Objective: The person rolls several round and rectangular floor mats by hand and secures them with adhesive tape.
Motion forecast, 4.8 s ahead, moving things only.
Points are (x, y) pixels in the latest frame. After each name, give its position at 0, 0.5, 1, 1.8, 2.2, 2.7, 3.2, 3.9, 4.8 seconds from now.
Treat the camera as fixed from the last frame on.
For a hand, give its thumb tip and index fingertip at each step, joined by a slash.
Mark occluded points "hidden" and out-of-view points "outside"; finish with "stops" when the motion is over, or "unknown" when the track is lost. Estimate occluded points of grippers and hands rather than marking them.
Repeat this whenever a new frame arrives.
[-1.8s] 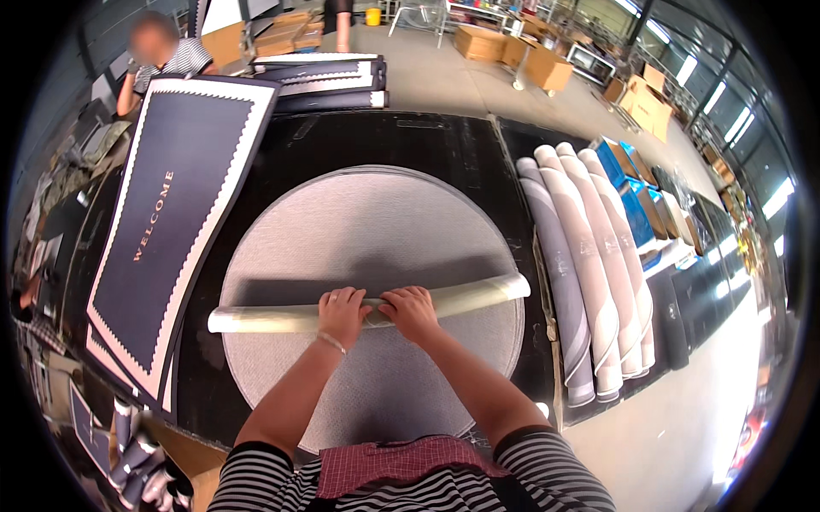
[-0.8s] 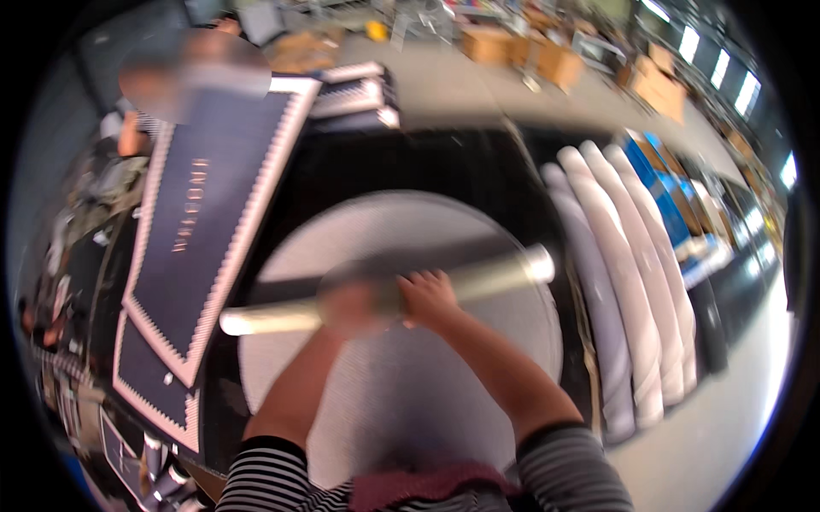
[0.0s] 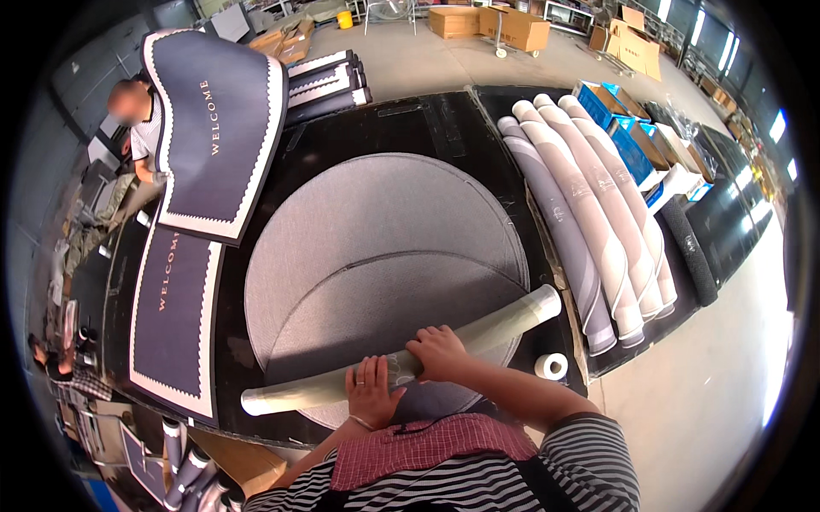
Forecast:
pale green round mat with gray backing: (402, 366) (390, 316) (388, 290) (397, 355) (402, 354) (407, 353) (407, 352) (402, 349) (378, 351)
roll of clear adhesive tape: (551, 367) (551, 367) (551, 367) (551, 367) (551, 367) (551, 367) (551, 367) (551, 367) (534, 330)
left hand: (405, 386)/(383, 357) (401, 339)/(382, 304) (380, 314)/(372, 282) (382, 368)/(377, 342) (382, 369)/(377, 341) (379, 370)/(375, 341) (380, 369)/(376, 340) (382, 366)/(376, 336) (389, 364)/(381, 336)
right hand: (423, 375)/(414, 346) (387, 299)/(395, 296) (415, 298)/(407, 274) (500, 223)/(506, 225) (534, 199)/(531, 202) (504, 257)/(510, 257) (532, 231)/(534, 234) (624, 449)/(632, 446) (525, 333)/(520, 320)

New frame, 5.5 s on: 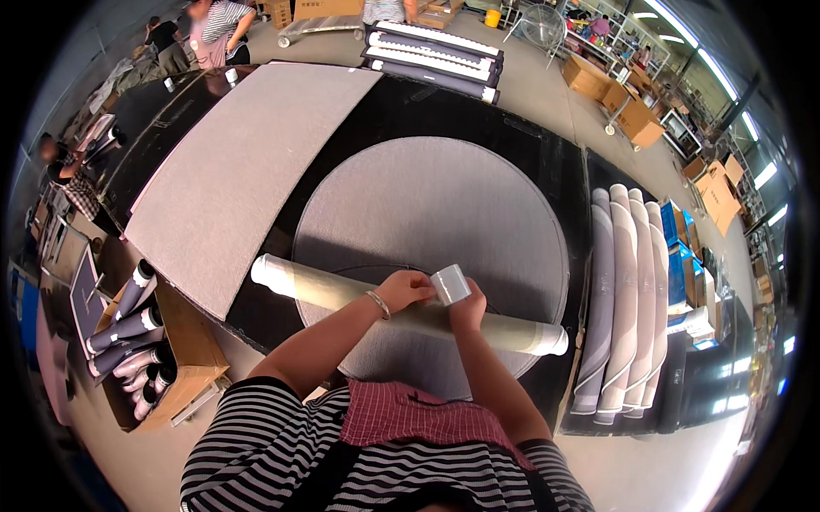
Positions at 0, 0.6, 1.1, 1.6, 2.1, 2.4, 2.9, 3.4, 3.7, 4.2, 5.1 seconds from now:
pale green round mat with gray backing: (410, 311) (416, 322) (410, 320) (422, 303) (426, 261) (419, 241) (426, 213) (408, 324) (417, 290) (410, 281) (415, 254)
roll of clear adhesive tape: (450, 284) (444, 312) (440, 315) (442, 282) (455, 249) (453, 246) (449, 248) (448, 351) (450, 276) (442, 277) (451, 260)
left hand: (435, 292)/(430, 291) (411, 303)/(412, 304) (416, 304)/(412, 305) (421, 323)/(423, 286) (431, 288)/(432, 251) (438, 264)/(439, 228) (439, 240)/(441, 208) (428, 334)/(421, 314) (412, 288)/(416, 264) (387, 271)/(394, 232) (435, 267)/(435, 229)
right hand: (456, 285)/(455, 283) (437, 309)/(445, 295) (434, 312)/(443, 295) (437, 283)/(442, 265) (456, 247)/(453, 237) (449, 244)/(451, 235) (452, 246)/(454, 234) (448, 330)/(448, 321) (448, 278)/(449, 267) (442, 278)/(442, 266) (451, 260)/(452, 250)

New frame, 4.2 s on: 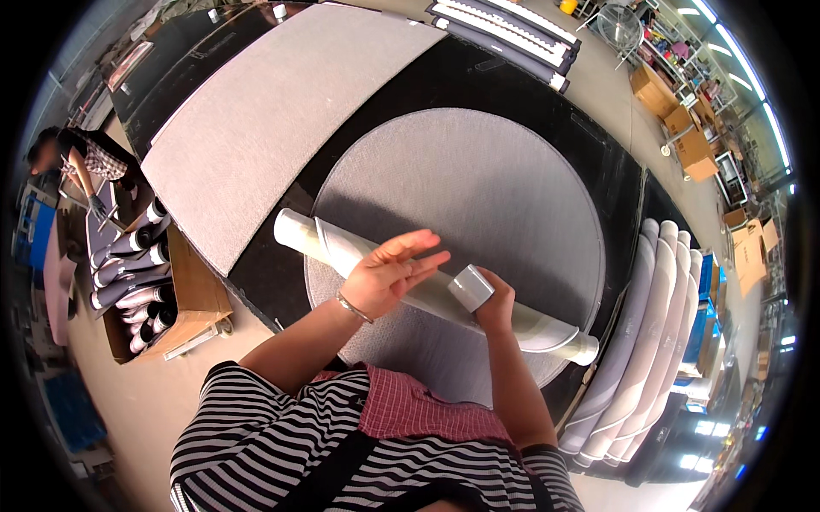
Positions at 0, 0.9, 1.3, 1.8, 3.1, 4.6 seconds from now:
pale green round mat with gray backing: (433, 294) (445, 248) (456, 232) (460, 281) (488, 206) (462, 247)
roll of clear adhesive tape: (470, 288) (487, 272) (496, 238) (476, 315) (491, 244) (487, 294)
left hand: (410, 275)/(427, 232) (464, 267)/(474, 225) (462, 269)/(470, 220) (453, 288)/(454, 271) (490, 218)/(496, 191) (476, 278)/(499, 245)
right hand: (469, 283)/(472, 269) (483, 265)/(487, 253) (494, 229)/(497, 214) (463, 310)/(475, 291) (485, 234)/(495, 217) (485, 284)/(495, 267)

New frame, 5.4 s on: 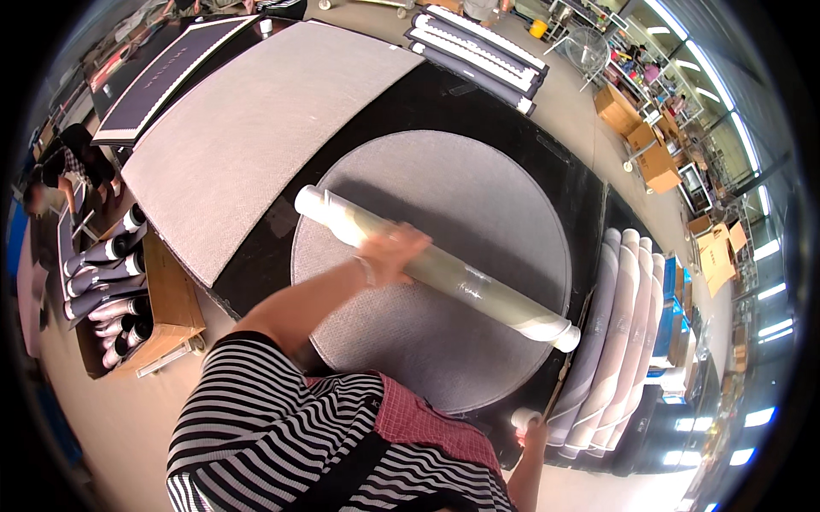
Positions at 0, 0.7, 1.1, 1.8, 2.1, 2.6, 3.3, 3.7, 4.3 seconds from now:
pale green round mat with gray backing: (439, 270) (456, 279) (518, 321) (680, 365) (664, 360) (654, 369) stops
left hand: (405, 274)/(419, 231) (367, 258)/(393, 213) (431, 355)/(435, 316) (385, 347)/(389, 339) (364, 353)/(372, 346) (414, 355)/(427, 350) (441, 417)/(469, 394) (442, 421)/(471, 403) (441, 420)/(469, 403)
right hand: (532, 421)/(528, 421) (530, 424)/(543, 422) (480, 412)/(496, 397) (608, 431)/(634, 427) (620, 416)/(639, 412) (621, 392)/(636, 383) (431, 409)/(427, 403) (433, 406)/(430, 401) (430, 402)/(428, 397)

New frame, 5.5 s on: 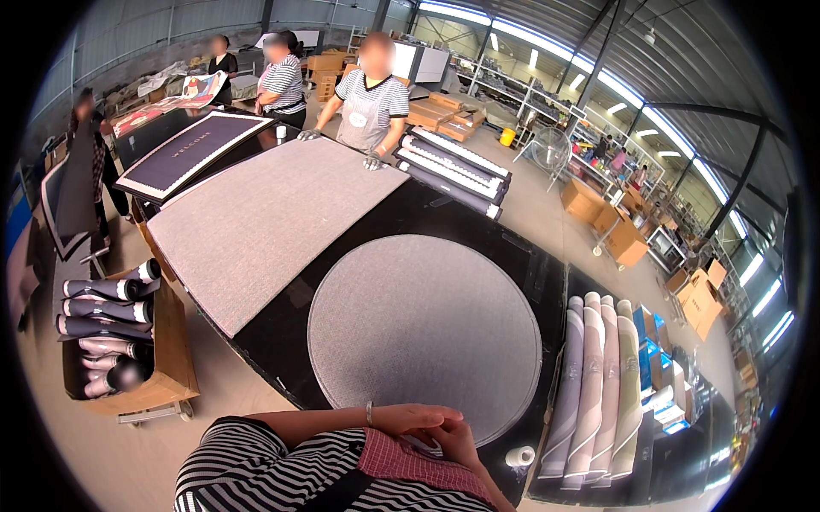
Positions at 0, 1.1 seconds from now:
left hand: (441, 413)/(459, 418) (432, 412)/(443, 405)

